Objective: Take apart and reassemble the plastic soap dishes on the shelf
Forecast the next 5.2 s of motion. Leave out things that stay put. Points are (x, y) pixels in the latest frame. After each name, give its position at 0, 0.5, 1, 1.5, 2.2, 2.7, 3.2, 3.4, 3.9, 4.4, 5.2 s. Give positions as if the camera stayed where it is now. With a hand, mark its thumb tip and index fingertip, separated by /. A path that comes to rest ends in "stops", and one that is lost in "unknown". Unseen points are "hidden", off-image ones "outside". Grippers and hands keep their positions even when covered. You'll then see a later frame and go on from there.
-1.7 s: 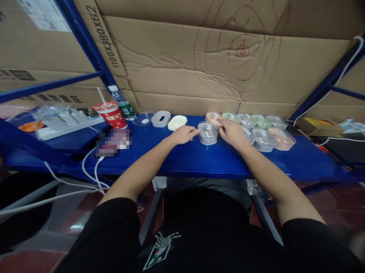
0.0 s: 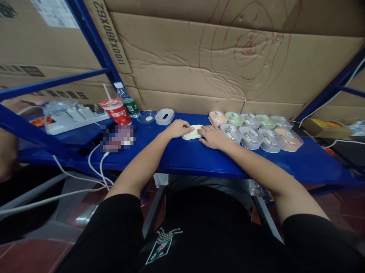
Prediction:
clear soap dish lid: (147, 117) (148, 115) (162, 118) (160, 120) (158, 118) (160, 119) stops
gray slotted soap dish insert: (165, 116) (166, 116) (179, 119) (178, 120) (178, 120) (182, 120) (184, 119) (189, 128) stops
cream soap dish base: (193, 132) (193, 135) (194, 134) (193, 135) (193, 135) (190, 136) stops
left hand: (193, 129)/(189, 131) (164, 117)/(157, 116) (177, 122)/(174, 120) (163, 116)/(159, 116) (169, 116)/(162, 116) (186, 128)/(180, 124) (182, 123)/(181, 117) (183, 132)/(186, 122) (182, 139)/(187, 126) (183, 138)/(187, 127) (169, 127)/(151, 114)
right hand: (199, 139)/(197, 132) (201, 144)/(198, 136) (201, 145)/(198, 136) (201, 145)/(198, 137) (201, 145)/(197, 137) (199, 146)/(195, 136) (197, 141)/(197, 127) (198, 136)/(204, 118) (198, 143)/(196, 129) stops

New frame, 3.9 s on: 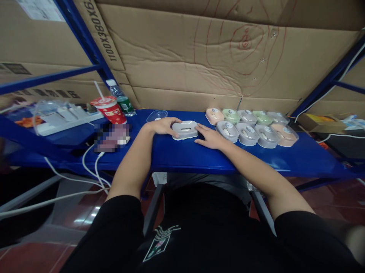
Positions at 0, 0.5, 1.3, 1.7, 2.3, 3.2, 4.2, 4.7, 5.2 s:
clear soap dish lid: (157, 117) (157, 117) (157, 116) (166, 104) (189, 114) (188, 118) (188, 126) (187, 123) (190, 122)
left hand: (179, 137)/(183, 123) (180, 136)/(184, 125) (165, 125)/(147, 112) (172, 108)/(148, 88) (198, 128)/(187, 96) (188, 132)/(186, 109) (186, 136)/(188, 121) (182, 131)/(184, 117) (190, 134)/(187, 116)
right hand: (195, 141)/(194, 127) (196, 142)/(195, 127) (197, 139)/(196, 126) (197, 139)/(197, 125) (200, 127)/(201, 108) (199, 121)/(200, 115) (198, 132)/(200, 122) (196, 138)/(198, 123) (193, 140)/(194, 121)

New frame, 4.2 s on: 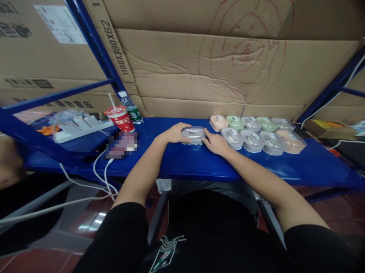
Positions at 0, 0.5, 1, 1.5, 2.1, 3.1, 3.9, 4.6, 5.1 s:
clear soap dish lid: (232, 136) (232, 136) (232, 136) (232, 136) (232, 136) hidden (223, 136) (211, 138) (207, 136)
gray slotted soap dish insert: (232, 140) (232, 140) (232, 140) (232, 140) (232, 140) hidden (223, 141) (211, 142) (208, 140)
clear soap dish lid: (193, 133) (192, 130) (195, 129) (194, 131) (201, 123) (204, 120) stops
gray slotted soap dish insert: (193, 136) (192, 134) (195, 133) (194, 135) (201, 126) (205, 125) stops
left hand: (191, 142)/(192, 127) (187, 138)/(189, 124) (195, 141)/(192, 123) (191, 139)/(193, 126) (198, 133)/(193, 121) (207, 129)/(200, 121) (208, 132)/(201, 120) (203, 121)/(197, 112) (203, 145)/(205, 128)
right hand: (203, 138)/(204, 129) (200, 145)/(202, 129) (198, 146)/(199, 128) (198, 145)/(201, 128) (197, 145)/(193, 135) (209, 137)/(207, 129) (215, 135)/(221, 127) (208, 149)/(206, 134) (210, 148)/(205, 128)

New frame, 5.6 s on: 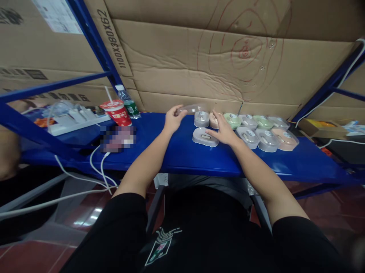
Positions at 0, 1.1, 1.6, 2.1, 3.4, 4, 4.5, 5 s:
clear soap dish lid: (193, 110) (155, 114) (149, 117) stops
gray slotted soap dish insert: (205, 136) (203, 137) (203, 136) (203, 130) (200, 128) (204, 125) (164, 110) (164, 113)
cream soap dish base: (205, 143) hidden hidden hidden (202, 136) (199, 139) (198, 138) (196, 141)
left hand: (187, 109)/(184, 108) (151, 114)/(153, 115) (154, 111)/(152, 113) (164, 105)/(163, 107) (196, 134)/(197, 126) (195, 124)/(195, 116) (165, 109)/(161, 111) unknown
right hand: (205, 132)/(210, 110) (203, 146)/(202, 131) (204, 148)/(201, 131) (202, 138)/(201, 125) (202, 134)/(200, 125) (212, 118)/(205, 120) (201, 142)/(199, 131) (207, 148)/(199, 141)

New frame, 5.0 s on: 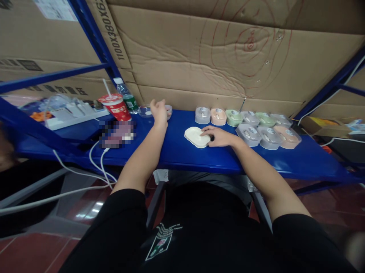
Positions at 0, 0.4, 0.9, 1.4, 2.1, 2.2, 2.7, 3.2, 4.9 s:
cream soap dish base: (197, 137) (191, 132) (184, 120) (182, 115) stops
clear soap dish lid: (202, 113) (202, 113) (202, 113) (202, 113) (202, 112) (202, 112) (201, 123) (200, 120) hidden
gray slotted soap dish insert: (202, 117) (202, 117) (202, 117) (202, 117) (202, 116) (202, 116) (201, 127) stops
right hand: (207, 145)/(199, 137) (198, 139)/(195, 137) (201, 135)/(199, 135) (204, 132)/(202, 128) (200, 129)/(198, 115) (199, 129)/(198, 114) (196, 133)/(196, 120) (198, 128)/(200, 116) (198, 128)/(196, 121)

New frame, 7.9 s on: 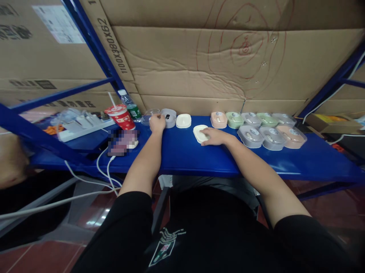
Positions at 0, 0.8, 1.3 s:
cream soap dish base: (202, 134) (202, 113) (182, 117)
left hand: (164, 115)/(163, 113) (196, 126)/(197, 124) (183, 124)/(180, 120)
right hand: (201, 146)/(198, 132) (198, 127)/(203, 112) (211, 127)/(216, 115)

